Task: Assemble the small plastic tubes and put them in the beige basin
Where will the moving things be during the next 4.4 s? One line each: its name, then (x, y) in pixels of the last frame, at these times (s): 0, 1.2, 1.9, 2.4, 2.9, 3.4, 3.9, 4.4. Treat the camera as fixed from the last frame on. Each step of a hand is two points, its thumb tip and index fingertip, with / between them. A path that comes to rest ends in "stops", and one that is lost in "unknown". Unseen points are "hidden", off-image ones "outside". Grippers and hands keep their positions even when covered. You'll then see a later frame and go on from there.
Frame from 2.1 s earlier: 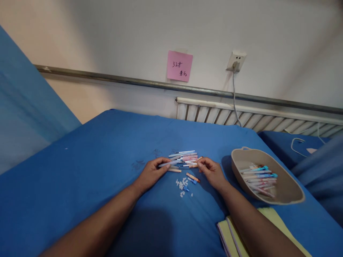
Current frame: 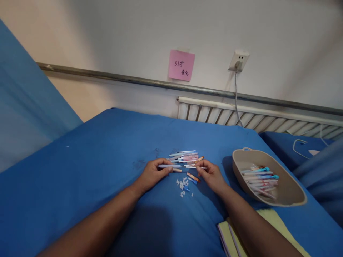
light blue pen barrel: (169, 166) (170, 166) (172, 170) (168, 165) (171, 180) (172, 175) stops
left hand: (173, 169)/(173, 167) (173, 168)/(172, 167) (176, 172)/(175, 172) (172, 167)/(171, 167) (174, 182)/(176, 180) (167, 170)/(170, 172) (171, 178)/(172, 176) (170, 172)/(170, 173)
right hand: (196, 167)/(196, 169) (194, 172)/(191, 172) (193, 179)/(184, 172) (193, 175)/(187, 171) (194, 174)/(188, 170) (194, 174)/(188, 171) (193, 174)/(187, 172) (193, 176)/(186, 175)

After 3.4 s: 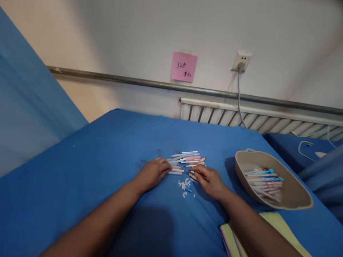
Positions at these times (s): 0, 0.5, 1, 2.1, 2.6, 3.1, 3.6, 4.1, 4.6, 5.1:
peach pen barrel: (176, 170) (175, 174) (175, 170) (185, 180) (178, 172) (171, 165) (170, 163) (170, 161) (166, 156) (170, 157)
thin white pen refill: hidden hidden hidden hidden hidden (190, 171) (194, 169) (196, 163) (198, 170) (199, 171)
left hand: (170, 170)/(172, 172) (173, 177)/(174, 176) (172, 172)/(173, 172) (185, 181)/(186, 182) (176, 172)/(176, 172) (171, 163)/(170, 166) (168, 160)/(167, 165) (168, 162)/(167, 162) (167, 158)/(164, 158) (169, 159)/(166, 159)
right hand: (196, 174)/(190, 171) (195, 175)/(189, 172) (195, 176)/(188, 175) (192, 172)/(187, 179) (191, 176)/(191, 178) (196, 173)/(197, 176) (199, 169)/(201, 173) (201, 165)/(202, 169) (202, 170)/(202, 173) (204, 164)/(201, 164)

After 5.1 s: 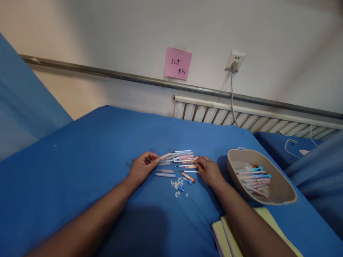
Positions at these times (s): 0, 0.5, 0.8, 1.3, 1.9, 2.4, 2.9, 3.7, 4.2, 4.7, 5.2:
peach pen barrel: (162, 158) (162, 158) (164, 159) (165, 159) (164, 161) (164, 163) (172, 172) (177, 175) (165, 176) (163, 181) (165, 175)
thin white pen refill: (186, 166) (186, 166) (186, 166) (187, 166) (188, 162) (186, 165) (186, 166) (188, 169) (171, 160) (170, 164) (178, 171)
left hand: (161, 160)/(158, 159) (162, 161)/(159, 160) (162, 161)/(160, 160) (163, 161)/(160, 160) (163, 162)/(163, 161) (163, 164)/(164, 163) (171, 173)/(171, 170) (176, 181)/(179, 180) (168, 177)/(171, 175) (166, 182)/(171, 180) (165, 178)/(167, 176)
right hand: (197, 164)/(194, 164) (197, 166)/(196, 168) (197, 166)/(195, 167) (197, 168)/(192, 166) (196, 165)/(193, 165) (196, 167)/(192, 168) (186, 173)/(188, 174) (197, 162)/(190, 168) (192, 173)/(192, 174) (191, 179)/(189, 178) (197, 168)/(192, 171)

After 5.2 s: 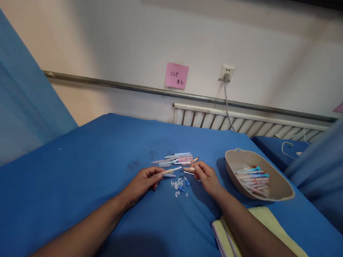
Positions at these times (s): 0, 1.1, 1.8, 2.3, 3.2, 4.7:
peach pen barrel: (165, 173) (164, 182) (168, 182) (166, 183) (170, 184) (167, 174)
orange pen cap: (189, 169) (185, 179) (183, 182) (183, 183) (184, 181) (173, 164)
left hand: (165, 175)/(167, 175) (168, 185)/(169, 184) (167, 180)/(169, 178) (170, 186)/(168, 182) (171, 187)/(169, 186) (168, 182)/(167, 178)
right hand: (196, 166)/(192, 170) (184, 181)/(182, 182) (182, 183)/(180, 185) (182, 184)/(180, 186) (182, 186)/(180, 179) (200, 162)/(199, 164)

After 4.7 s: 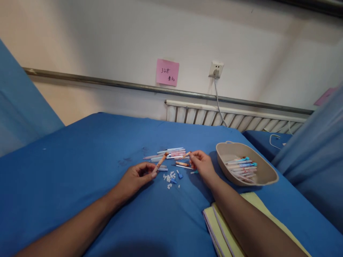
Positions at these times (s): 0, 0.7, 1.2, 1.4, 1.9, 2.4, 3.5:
peach pen barrel: (157, 168) (157, 170) (159, 172) (158, 173) (157, 174) (158, 177) (167, 172)
orange pen cap: (163, 158) (165, 165) (168, 168) (168, 169) (168, 170) (169, 172) (175, 165)
left hand: (158, 175)/(157, 172) (158, 175)/(161, 173) (158, 176)/(163, 173) (157, 176)/(162, 174) (157, 177)/(161, 176) (158, 180)/(163, 180) (166, 179)/(168, 177)
right hand: (190, 155)/(190, 158) (183, 163)/(180, 162) (183, 164)/(177, 165) (183, 164)/(177, 165) (182, 169)/(174, 168) (178, 170)/(176, 169) (184, 161)/(183, 158)

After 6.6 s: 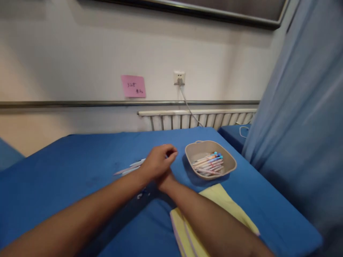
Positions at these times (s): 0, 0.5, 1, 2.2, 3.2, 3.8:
left hand: (177, 154)/(177, 156) (115, 181)/(118, 180) (119, 182)/(122, 184) (120, 194)/(124, 191) (116, 185)/(121, 182) (120, 185)/(123, 185)

